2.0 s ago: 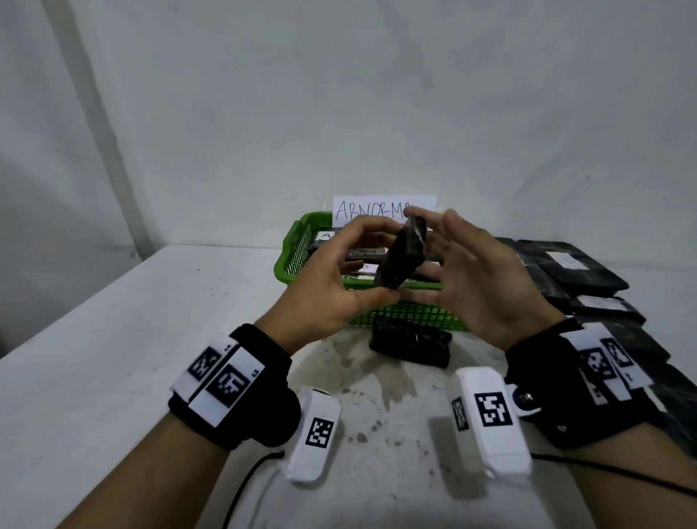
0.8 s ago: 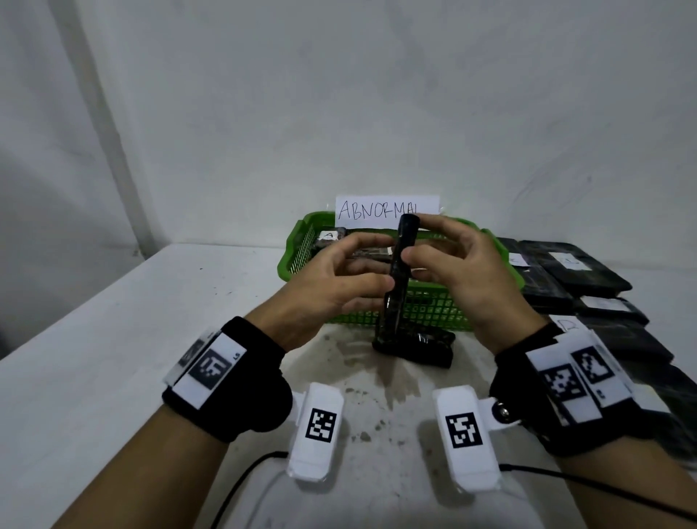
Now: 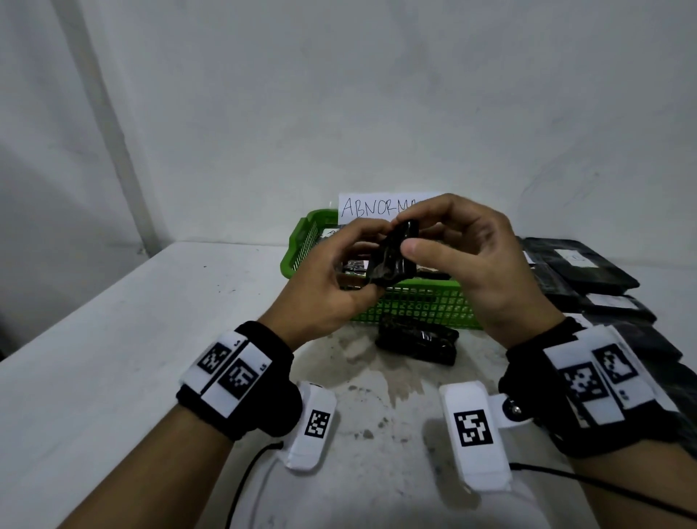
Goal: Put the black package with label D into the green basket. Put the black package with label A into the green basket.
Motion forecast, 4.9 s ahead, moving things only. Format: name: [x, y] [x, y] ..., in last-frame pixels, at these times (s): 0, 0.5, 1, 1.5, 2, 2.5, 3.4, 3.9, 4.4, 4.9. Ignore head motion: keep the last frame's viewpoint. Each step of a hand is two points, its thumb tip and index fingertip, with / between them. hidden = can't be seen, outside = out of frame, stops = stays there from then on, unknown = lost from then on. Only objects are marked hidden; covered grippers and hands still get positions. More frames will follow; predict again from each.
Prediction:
flat black package with white label B: [393, 253] [445, 296] [682, 488] [683, 503] [631, 493] hidden hidden hidden hidden hidden
small black package with label A: [417, 339] [417, 339] [417, 339] [417, 339] [417, 342] [417, 344] [396, 240] [388, 231] [388, 230] [393, 245]
left hand: [386, 282]/[397, 229] [409, 273]/[439, 277] [646, 450]/[604, 422] [632, 484]/[652, 491] [501, 353]/[504, 360] [423, 326]/[401, 307] [386, 241]/[379, 229] [365, 227]/[368, 219] [375, 237]/[363, 222] [385, 245]/[381, 236]
right hand: [403, 244]/[402, 221] [499, 235]/[481, 240] outside outside [509, 362]/[516, 349] [417, 344]/[423, 332] [400, 235]/[406, 224] [392, 234]/[402, 224] [389, 232]/[406, 218] [403, 237]/[411, 211]

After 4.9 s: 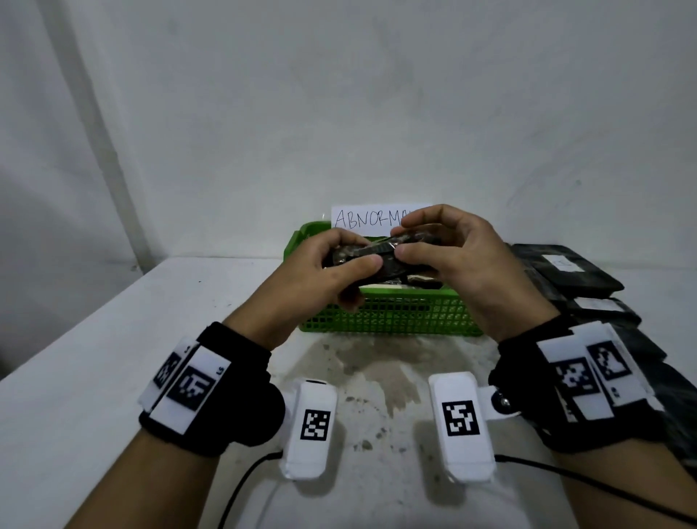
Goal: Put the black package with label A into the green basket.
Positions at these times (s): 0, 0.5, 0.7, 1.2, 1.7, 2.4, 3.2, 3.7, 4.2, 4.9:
small black package with label A: [384, 259] [383, 260] [383, 259] [387, 260] [386, 261] [388, 256] [397, 248] [404, 240] [404, 250] [401, 258]
left hand: [377, 259]/[374, 249] [379, 264]/[372, 263] [378, 263]/[368, 260] [381, 254]/[372, 242] [382, 255]/[367, 234] [380, 251]/[367, 242] [374, 251]/[364, 233] [369, 241]/[388, 230] [377, 244]/[403, 229] [394, 224]/[400, 260]
right hand: [394, 250]/[402, 225] [388, 258]/[396, 244] [384, 256]/[394, 242] [392, 258]/[395, 228] [391, 259]/[404, 224] [392, 248]/[421, 231] [400, 252]/[407, 227] [414, 237]/[426, 213] [411, 262]/[404, 205] [395, 277]/[399, 215]

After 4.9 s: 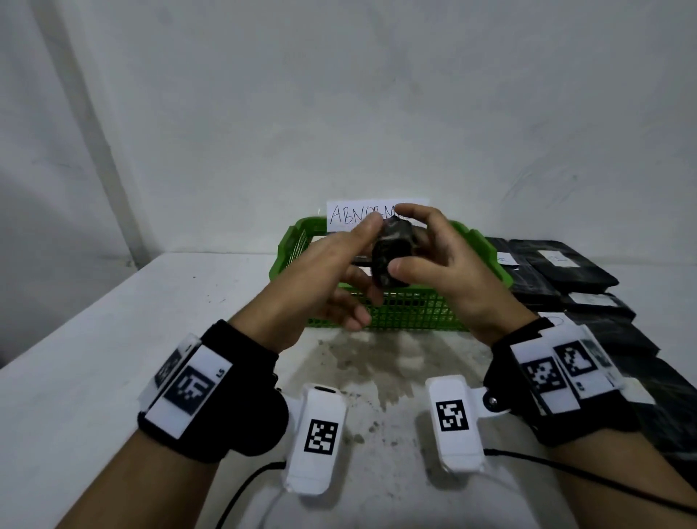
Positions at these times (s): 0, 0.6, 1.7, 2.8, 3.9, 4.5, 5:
small black package with label A: [393, 252] [408, 257] [394, 249] [402, 266] [384, 262] [398, 271] [412, 235]
left hand: [385, 217]/[392, 254] [415, 292]/[398, 257] [373, 255]/[361, 246] [402, 294]/[396, 267] [355, 249]/[375, 253] [374, 287]/[392, 244] [392, 261]/[399, 244]
right hand: [387, 270]/[392, 209] [407, 251]/[410, 218] [396, 246]/[382, 226] [401, 257]/[401, 213] [373, 278]/[383, 237] [401, 256]/[396, 223] [426, 230]/[421, 204]

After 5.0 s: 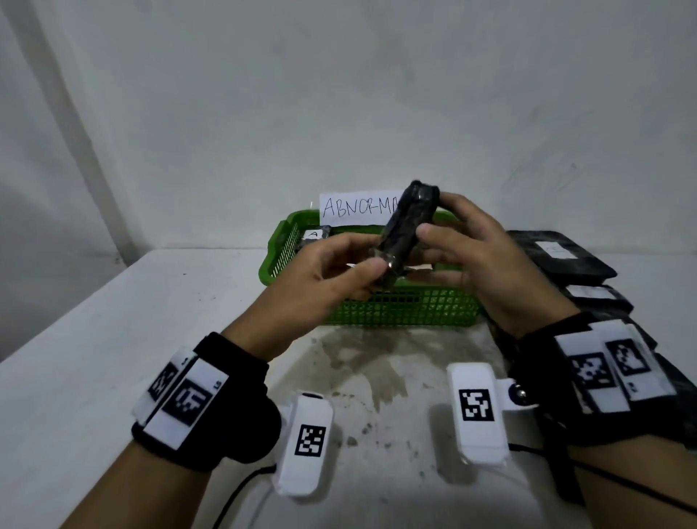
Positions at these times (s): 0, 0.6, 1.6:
small black package with label A: [404, 232] [455, 226] [360, 281]
left hand: [383, 262]/[390, 242] [413, 198]/[437, 216] [314, 228]/[319, 244]
right hand: [419, 227]/[413, 200] [455, 235]/[466, 211] [362, 290]/[381, 282]

